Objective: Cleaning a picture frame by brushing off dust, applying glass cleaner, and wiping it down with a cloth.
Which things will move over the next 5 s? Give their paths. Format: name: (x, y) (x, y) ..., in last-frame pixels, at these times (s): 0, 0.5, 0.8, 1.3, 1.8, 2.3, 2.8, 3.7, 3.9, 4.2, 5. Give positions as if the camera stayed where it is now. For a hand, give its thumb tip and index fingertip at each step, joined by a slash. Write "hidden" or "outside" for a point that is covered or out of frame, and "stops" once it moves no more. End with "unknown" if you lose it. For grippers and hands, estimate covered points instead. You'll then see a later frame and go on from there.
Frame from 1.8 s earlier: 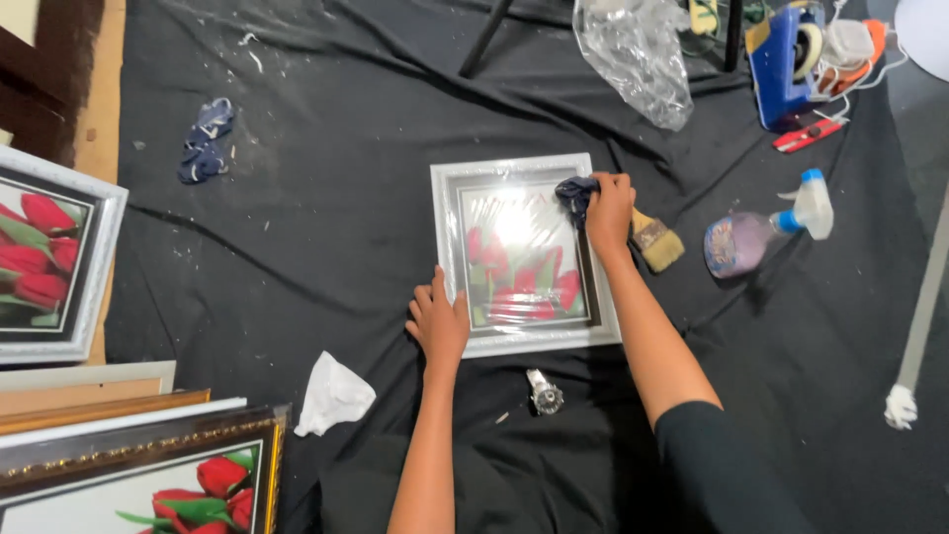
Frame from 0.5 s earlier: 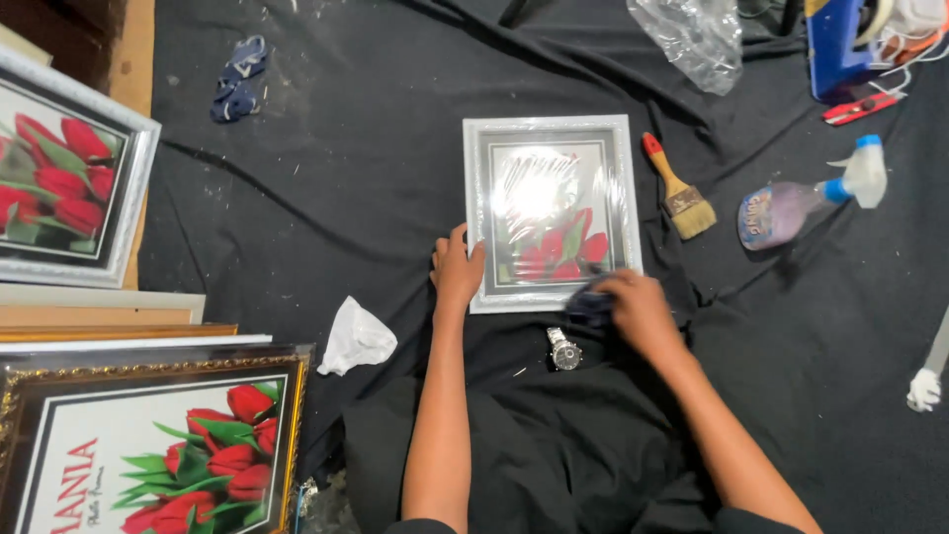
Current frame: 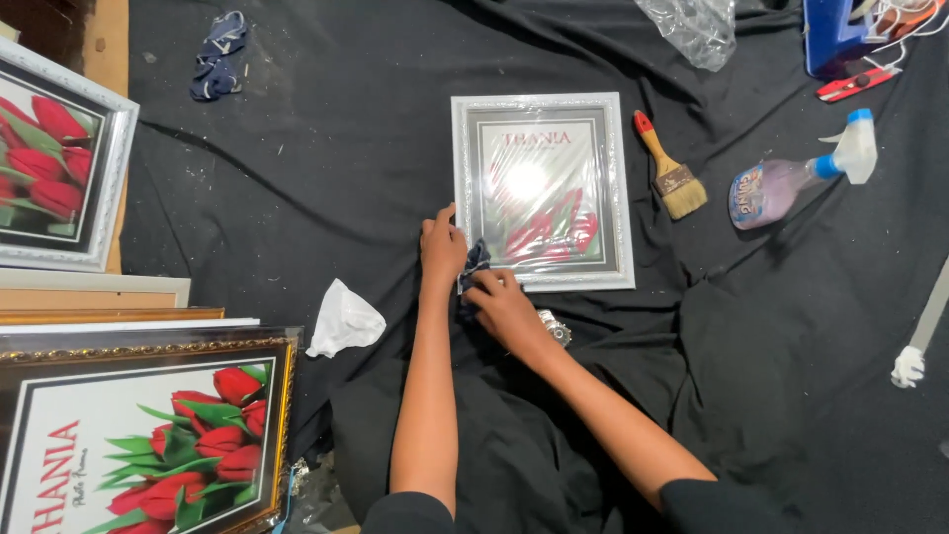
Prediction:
dark blue wiping cloth: (474, 270) (509, 237) (587, 160) (506, 194) (542, 108) (495, 220) (497, 268) (618, 89) (495, 129) (549, 202) (566, 159)
right hand: (485, 315)/(471, 303) (498, 267)/(482, 264) (573, 190)/(563, 178) (495, 211)/(499, 192) (535, 110)/(542, 99) (509, 245)/(492, 241) (514, 301)/(497, 295) (607, 121)/(601, 109) (498, 156)/(490, 140) (533, 224)/(539, 210) (551, 180)/(544, 175)

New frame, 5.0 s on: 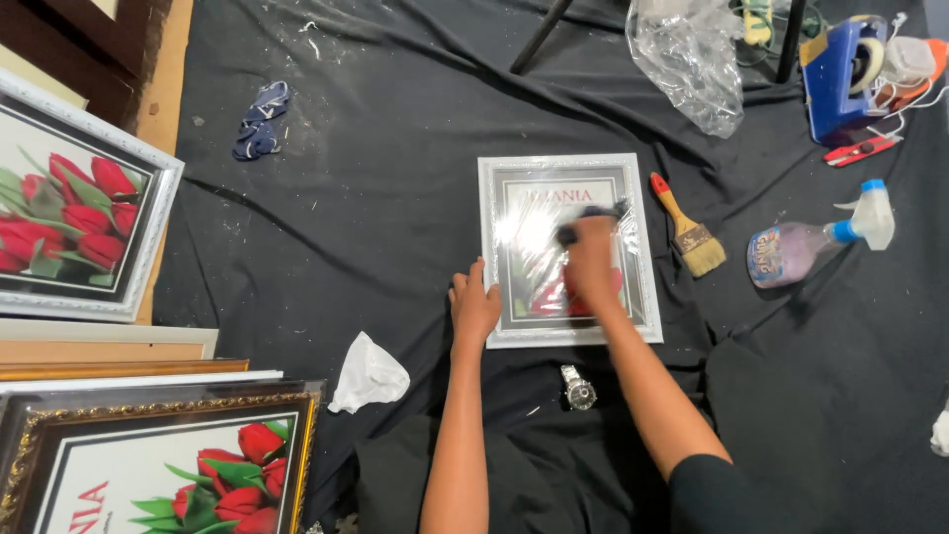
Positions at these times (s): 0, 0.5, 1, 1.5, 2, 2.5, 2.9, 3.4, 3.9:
white picture frame with tulip print: (566, 249) (567, 252) (569, 254) (568, 253) (567, 250) (587, 255) (584, 256) (585, 258) (592, 236)
dark blue wiping cloth: (590, 221) (546, 170) (520, 262) (530, 311) (524, 180) (549, 187) (719, 303) (764, 319) (764, 319)
left hand: (493, 290)/(481, 265) (496, 290)/(482, 265) (481, 293)/(478, 270) (494, 291)/(481, 265) (493, 288)/(480, 264) (502, 284)/(493, 266) (510, 292)/(491, 283) (509, 293)/(489, 285) (518, 240)/(537, 259)
right hand: (574, 240)/(567, 235) (544, 184)/(533, 178) (510, 303)/(507, 295) (529, 355)/(516, 339) (516, 206)/(508, 196) (557, 215)/(548, 198) (718, 311)/(739, 286) (641, 290)/(661, 292) (648, 271)/(631, 289)

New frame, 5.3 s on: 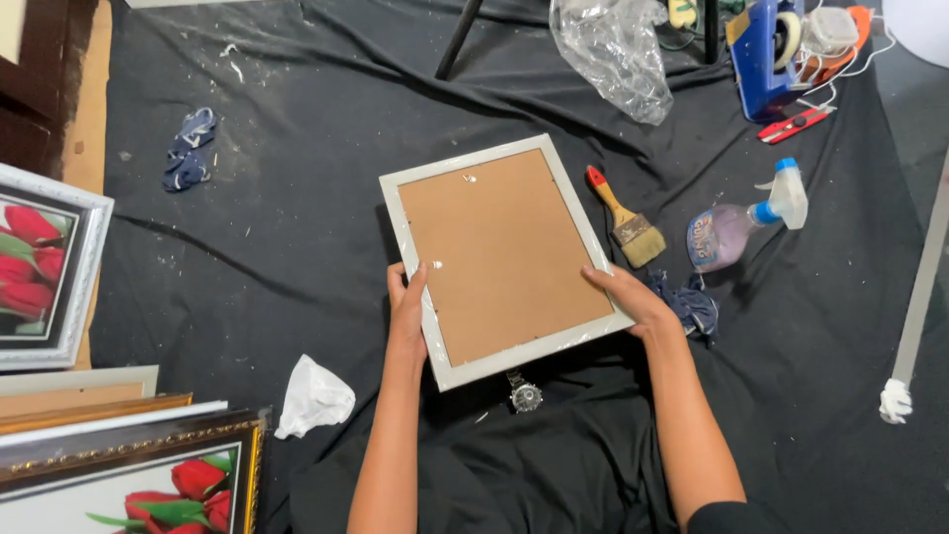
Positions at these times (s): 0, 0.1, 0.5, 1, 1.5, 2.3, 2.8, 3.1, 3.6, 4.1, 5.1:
white picture frame with tulip print: (504, 255) (499, 252) (511, 235) (507, 233) (509, 235) (508, 236) (507, 234) (507, 233) (510, 234) (508, 233) (502, 231)
paintbrush with red-tipped wooden handle: (624, 220) (624, 220) (624, 220) (619, 208) (632, 253) (589, 292) (581, 292) (536, 322) (538, 297) (536, 282) (514, 213)
left hand: (425, 261)/(419, 267) (421, 261)/(418, 272) (464, 270)/(434, 252) (443, 290)/(438, 263) (446, 288)/(422, 268) (445, 295)/(423, 274) (445, 297)/(422, 276) (445, 293)/(422, 272) (440, 287)/(428, 261) (418, 287)/(426, 262) (397, 274)/(427, 276)
right hand: (579, 267)/(576, 265) (579, 262)/(575, 260) (564, 264)/(579, 265) (616, 212)/(627, 193) (619, 256)/(631, 245) (578, 286)/(569, 286) (574, 291)/(568, 290) (527, 322)/(521, 313) (531, 298)/(524, 295) (523, 278)/(524, 276) (496, 228)/(492, 225)

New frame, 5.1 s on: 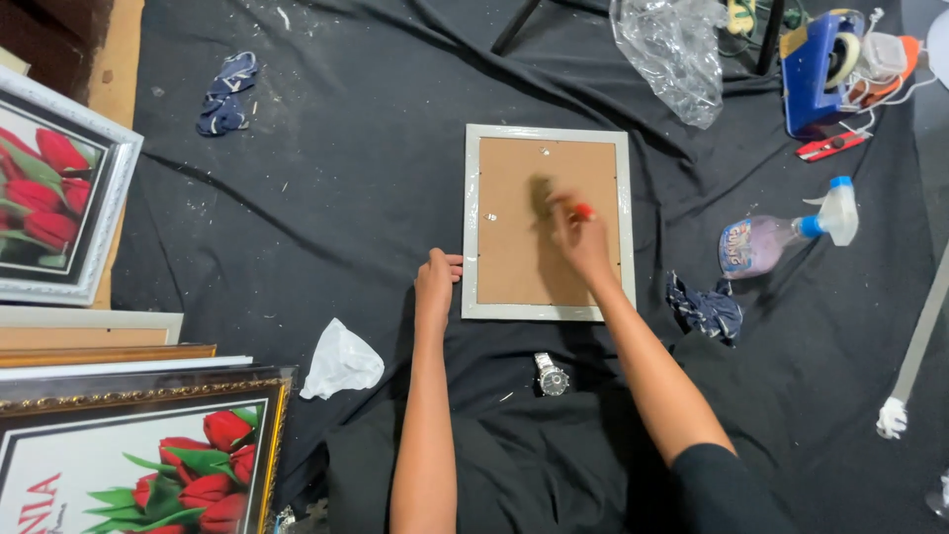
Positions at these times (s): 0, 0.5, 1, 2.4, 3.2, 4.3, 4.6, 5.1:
paintbrush with red-tipped wooden handle: (559, 205) (632, 178) (651, 158) (526, 130) (614, 145) (440, 200) (666, 221) (565, 230)
left hand: (438, 252)/(463, 258) (457, 246)/(465, 243) (455, 242)/(458, 242) (457, 261)/(462, 253) (458, 262)/(463, 255) (454, 260)/(461, 250) (460, 260)/(464, 251) (436, 258)/(429, 249)
right hand: (540, 217)/(534, 214) (613, 191)/(606, 186) (643, 160)/(637, 159) (529, 134)/(533, 133) (605, 139)/(601, 139) (446, 201)/(441, 200) (666, 214)/(661, 221) (564, 242)/(558, 239)

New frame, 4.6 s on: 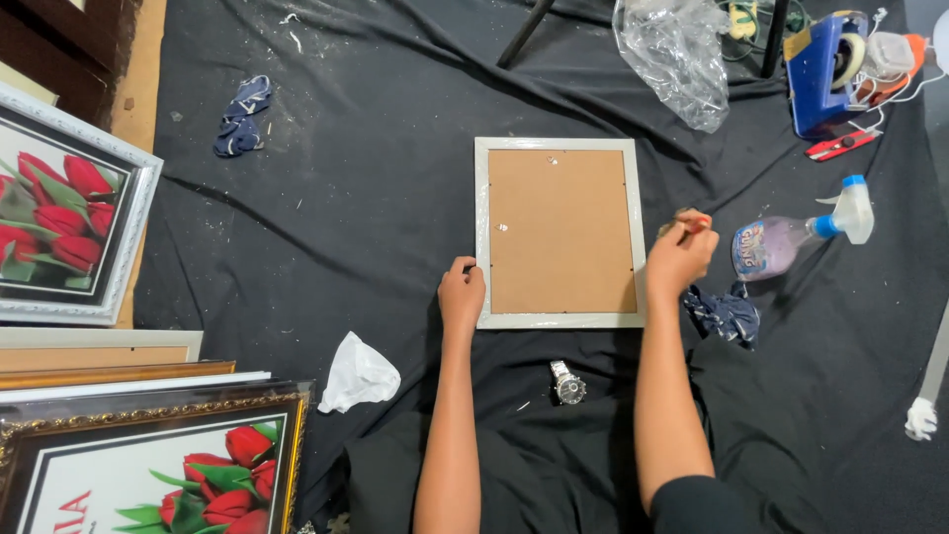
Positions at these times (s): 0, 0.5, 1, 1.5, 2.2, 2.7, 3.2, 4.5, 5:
paintbrush with red-tipped wooden handle: (679, 228) (579, 241) (470, 294) (566, 321) (501, 347) (648, 312) (680, 255) (659, 157) (544, 176)
left hand: (475, 274)/(478, 264) (451, 272)/(443, 263) (423, 274)/(404, 261) (426, 269)/(410, 258) (429, 262)/(425, 257) (479, 268)/(475, 263) (466, 266)/(474, 267) (466, 259)/(475, 264) (471, 270)/(474, 271)
right hand: (679, 222)/(674, 228) (577, 253)/(572, 250) (476, 301)/(466, 296) (566, 328)/(559, 322) (505, 358)/(499, 351) (643, 320)/(636, 313) (669, 254)/(663, 252) (635, 175)/(640, 159) (528, 178)/(531, 180)

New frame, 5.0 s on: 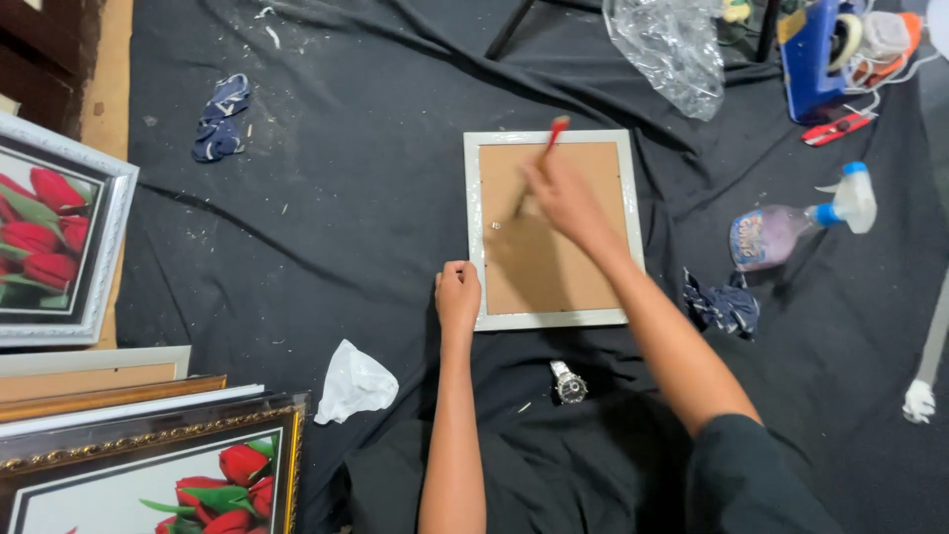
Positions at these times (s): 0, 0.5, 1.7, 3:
white picture frame with tulip print: (553, 228) (562, 226) (641, 228) outside
paintbrush with red-tipped wooden handle: (538, 169) (694, 279) hidden (687, 506)
left hand: (466, 267)/(469, 268) (483, 271)/(469, 271) (525, 234)/(500, 252) outside
right hand: (521, 171)/(525, 173) (694, 263)/(710, 253) (636, 251)/(611, 271) (183, 483)/(180, 396)

